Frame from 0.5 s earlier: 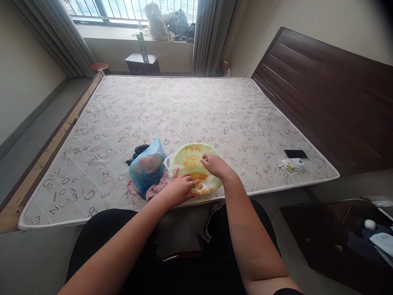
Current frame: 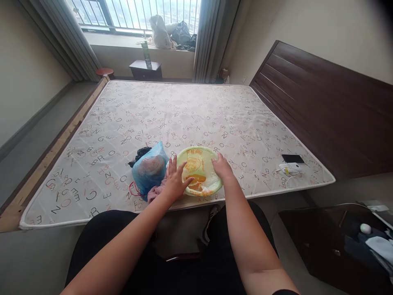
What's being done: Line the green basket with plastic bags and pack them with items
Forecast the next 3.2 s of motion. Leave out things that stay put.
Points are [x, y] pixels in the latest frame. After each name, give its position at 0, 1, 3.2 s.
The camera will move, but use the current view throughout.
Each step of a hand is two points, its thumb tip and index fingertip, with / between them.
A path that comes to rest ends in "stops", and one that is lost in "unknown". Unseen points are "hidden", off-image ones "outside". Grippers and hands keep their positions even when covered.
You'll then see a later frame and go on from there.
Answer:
green plastic basket: [199, 172] [194, 170] [191, 170]
crumpled black item: [141, 154] [141, 154] [147, 143]
left hand: [192, 178]/[187, 163] [180, 176]/[182, 168] [150, 141]/[146, 139]
right hand: [212, 158]/[217, 153] [212, 161]/[214, 153] [209, 158]/[210, 151]

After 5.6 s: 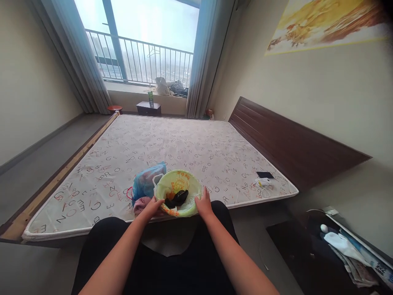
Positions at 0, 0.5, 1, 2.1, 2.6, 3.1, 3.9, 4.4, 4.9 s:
crumpled black item: [177, 198] [172, 194] [177, 190] [173, 194] [173, 194] [173, 194] [173, 194] [173, 194] [170, 192]
right hand: [197, 196]/[202, 186] [168, 198]/[169, 194] [168, 198]/[171, 195] [195, 188]/[192, 188] [196, 193]/[194, 189] unknown

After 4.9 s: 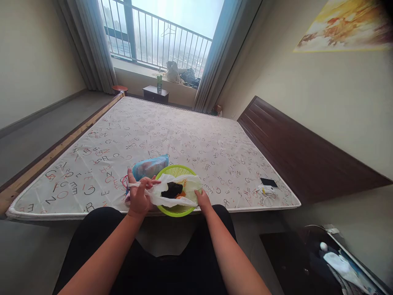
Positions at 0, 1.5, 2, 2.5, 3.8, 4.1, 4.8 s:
left hand: [144, 178]/[133, 167] [153, 179]/[154, 174] [160, 181]/[162, 180] unknown
right hand: [195, 190]/[194, 190] [169, 199]/[167, 192] [159, 215]/[163, 185] [172, 197]/[168, 197] [165, 204]/[163, 201] [162, 204]/[161, 202] [166, 205]/[164, 198]

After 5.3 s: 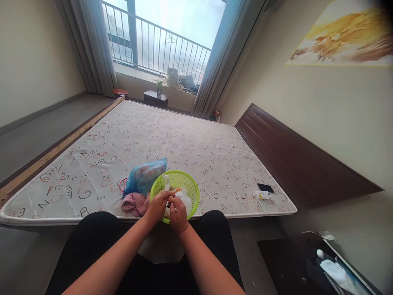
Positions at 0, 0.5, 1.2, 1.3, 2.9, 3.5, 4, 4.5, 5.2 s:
white plastic bag with orange print: [179, 200] [174, 197] [173, 196] [172, 196] [170, 195] [170, 197] [172, 202] stops
left hand: [168, 197]/[174, 195] [176, 204]/[180, 202] [175, 207]/[180, 200] [175, 207]/[180, 200] [171, 197]/[173, 199] [178, 205]/[180, 205] [171, 200]/[177, 198] [176, 199]/[176, 194] [171, 194]/[175, 197]
right hand: [172, 205]/[168, 207] [178, 203]/[174, 196] [183, 199]/[177, 201] [184, 199]/[178, 201] [169, 202]/[175, 185] [179, 194]/[172, 197] [184, 194]/[181, 200] [174, 199]/[172, 201] [173, 199]/[169, 200]

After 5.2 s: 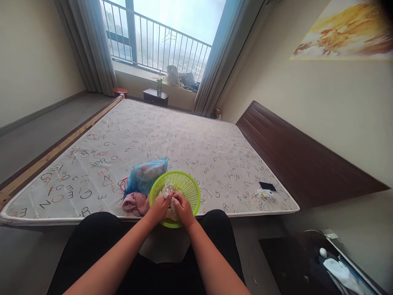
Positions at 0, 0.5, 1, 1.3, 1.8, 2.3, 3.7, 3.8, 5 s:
left hand: [173, 193]/[177, 196] [175, 201]/[182, 196] [176, 202]/[182, 201] [176, 206]/[180, 207] [177, 205]/[181, 207] [177, 206]/[182, 205] [174, 195]/[175, 193] stops
right hand: [174, 199]/[171, 200] [179, 192]/[173, 198] [175, 197]/[173, 196] [180, 193]/[173, 194] [184, 191]/[183, 194] [192, 189]/[190, 192] [169, 202]/[167, 203] [169, 202]/[167, 202] [175, 199]/[179, 194]

